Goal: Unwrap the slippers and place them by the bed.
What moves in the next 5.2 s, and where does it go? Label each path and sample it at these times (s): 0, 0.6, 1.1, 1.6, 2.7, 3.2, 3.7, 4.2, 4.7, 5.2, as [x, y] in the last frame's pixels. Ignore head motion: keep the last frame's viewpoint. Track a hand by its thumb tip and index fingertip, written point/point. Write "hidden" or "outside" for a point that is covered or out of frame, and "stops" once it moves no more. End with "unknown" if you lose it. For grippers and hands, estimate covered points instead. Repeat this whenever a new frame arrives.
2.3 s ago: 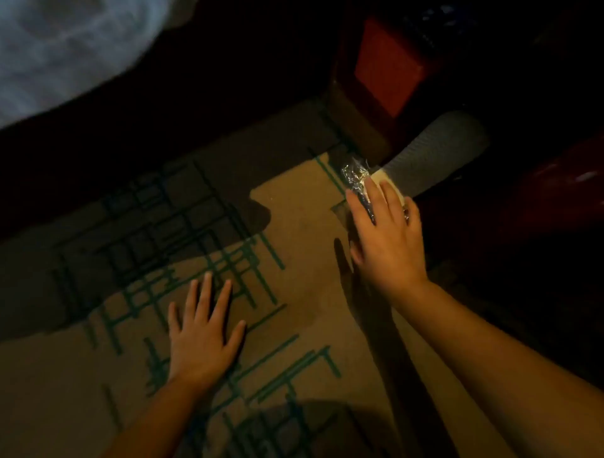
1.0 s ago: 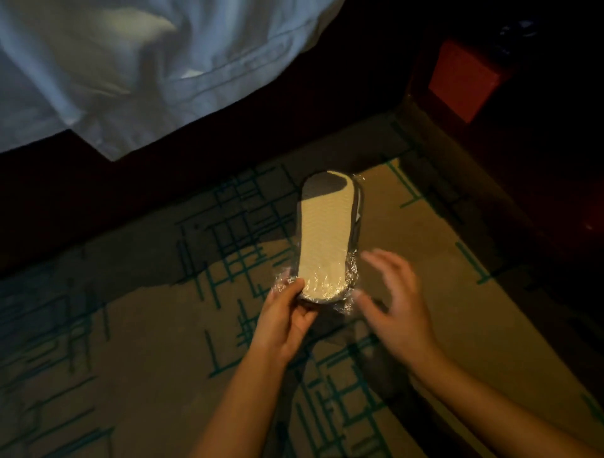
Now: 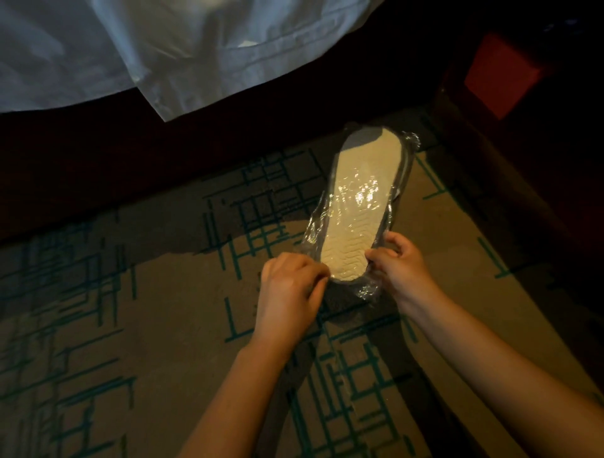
white slipper with gray trim: [361, 203] [361, 211] [357, 196] [349, 207] [331, 229] [335, 235] [327, 240] [314, 285] [326, 290] [335, 266]
clear plastic wrapper: [359, 210] [358, 224] [355, 215] [349, 221] [339, 205] [338, 210] [331, 198] [292, 240] [280, 247] [194, 251]
left hand: [326, 277]/[328, 271] [262, 276]/[269, 267] [304, 284]/[311, 282] [320, 281]/[320, 272] [312, 310]/[314, 291] [322, 317]/[325, 300] [306, 316]/[313, 306] [274, 263]/[278, 261] [262, 256]/[263, 258] [182, 268]/[187, 270]
right hand: [364, 249]/[371, 234] [370, 251]/[375, 236] [362, 246]/[369, 230] [351, 254]/[361, 236] [361, 177]/[366, 185] [351, 209]/[359, 209] [334, 283]/[336, 273] [346, 320]/[341, 280] [367, 320]/[353, 281] [376, 304]/[371, 279]

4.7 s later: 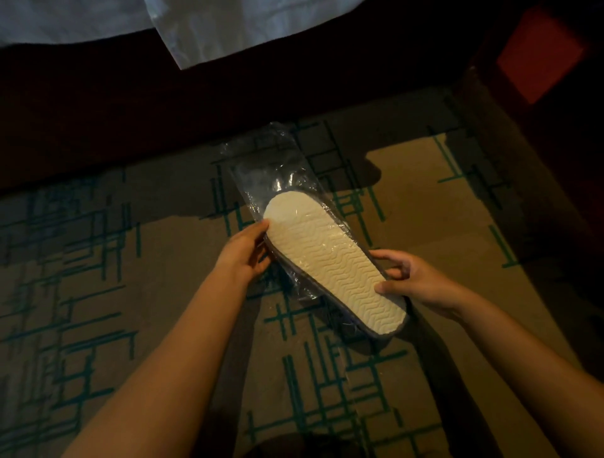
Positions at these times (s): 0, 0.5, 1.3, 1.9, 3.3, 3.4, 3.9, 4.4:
white slipper with gray trim: [332, 263] [342, 241] [349, 237] [341, 242] [397, 203] [427, 228] [390, 267] [402, 282]
white slipper with gray trim: hidden hidden hidden [363, 230] [386, 266] [388, 284] [343, 246] [367, 249]
clear plastic wrapper: [290, 215] [201, 213] [153, 220] stops
left hand: [270, 224]/[271, 227] [188, 230]/[193, 232] [218, 277]/[203, 249] [378, 306]/[348, 262] [325, 283]/[324, 259] [325, 265]/[326, 240] [322, 260]/[322, 241] [315, 307]/[324, 304]
right hand: [373, 293]/[360, 256] [381, 281]/[379, 257] [373, 275]/[375, 252] [361, 275]/[365, 264] [354, 257]/[346, 218] [347, 251]/[335, 223] [368, 191]/[370, 175] [412, 193]/[421, 189]

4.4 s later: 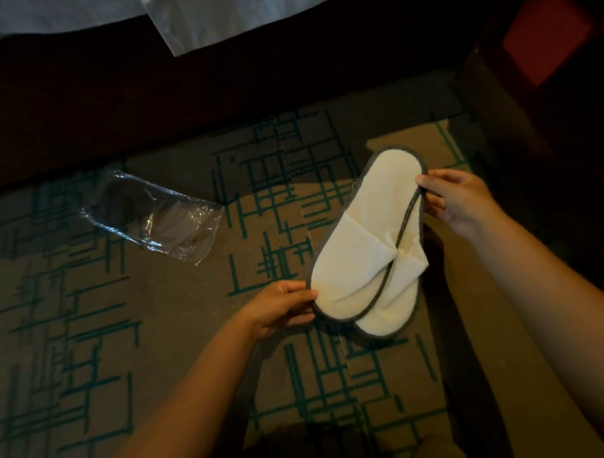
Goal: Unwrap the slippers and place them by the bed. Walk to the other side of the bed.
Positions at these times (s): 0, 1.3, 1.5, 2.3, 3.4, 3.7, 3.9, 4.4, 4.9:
white slipper with gray trim: [402, 269] [377, 231] [376, 231] [357, 188] [339, 160] [339, 160] [339, 161] [337, 156] [336, 156]
white slipper with gray trim: [366, 236] [308, 244] [309, 243] [299, 203] [288, 177] [287, 175] [287, 175] [286, 170] [283, 170]
left hand: [315, 295]/[324, 292] [324, 314]/[318, 272] [321, 320]/[319, 285] [316, 269]/[307, 239] [305, 230]/[296, 205] [304, 226]/[295, 201] [304, 226]/[296, 202] [294, 220]/[290, 208] unknown
right hand: [412, 179]/[421, 175] [374, 312]/[362, 266] [377, 301]/[360, 266] [364, 248]/[350, 220] [352, 209]/[335, 187] [354, 210]/[336, 188] [355, 211]/[337, 189] [352, 200]/[350, 190] unknown

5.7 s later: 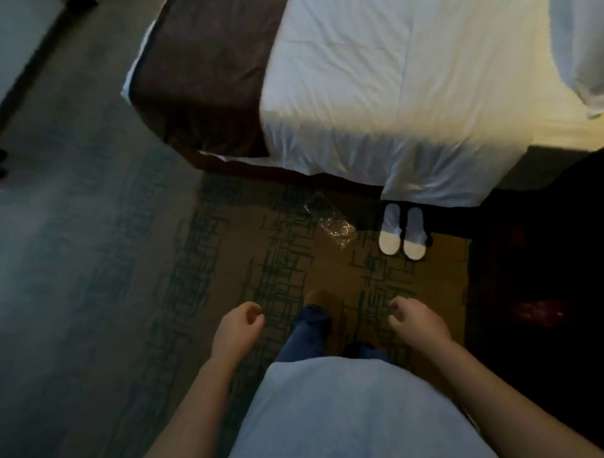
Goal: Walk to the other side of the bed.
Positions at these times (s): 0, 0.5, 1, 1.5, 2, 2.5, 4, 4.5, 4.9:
left hand: [261, 316]/[263, 310] [217, 404]/[221, 403] [86, 335]/[97, 332] [32, 274]/[40, 273] [3, 229]/[9, 227] outside outside outside outside
right hand: [387, 312]/[387, 303] [309, 305]/[310, 296] [218, 272]/[221, 272] [140, 202]/[143, 206] [52, 146]/[59, 149] [40, 143]/[49, 146] [45, 16]/[53, 21] outside outside

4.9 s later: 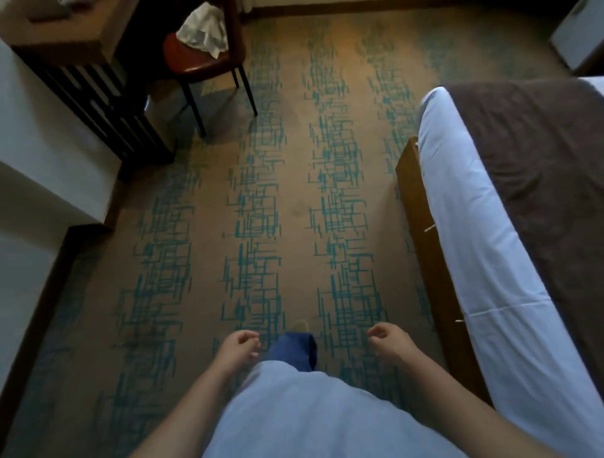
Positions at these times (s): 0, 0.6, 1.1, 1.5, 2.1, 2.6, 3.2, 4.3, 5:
left hand: [254, 343]/[260, 338] [270, 209]/[275, 210] [284, 135]/[289, 129] [276, 77]/[279, 81] [324, 26]/[327, 27] [371, 7]/[372, 10] outside outside outside
right hand: [370, 339]/[367, 336] [365, 232]/[362, 234] [358, 117]/[359, 122] [346, 85]/[348, 91] [383, 59]/[381, 62] [437, 20]/[437, 19] [453, 15]/[457, 8] outside/[581, 5] outside

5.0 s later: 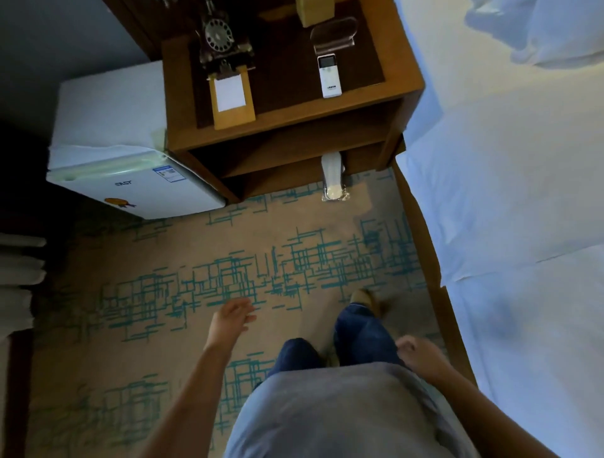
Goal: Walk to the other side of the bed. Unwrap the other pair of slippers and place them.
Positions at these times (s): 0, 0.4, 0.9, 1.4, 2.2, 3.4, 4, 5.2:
plastic-wrapped pair of slippers: [332, 176] [332, 176] [332, 176] [332, 176] [332, 176] [325, 228] stops
left hand: [246, 306]/[251, 301] [276, 271]/[282, 269] [297, 225]/[297, 227] [310, 224]/[302, 213] [314, 230]/[305, 218] [320, 252]/[320, 250] [323, 260]/[325, 261] [320, 243]/[319, 242]
right hand: [400, 352]/[396, 348] [378, 250]/[376, 250] [348, 224]/[346, 223] [339, 216]/[339, 201] [336, 206]/[328, 193] [334, 255]/[324, 248] [332, 248]/[321, 243] [339, 250]/[334, 239]

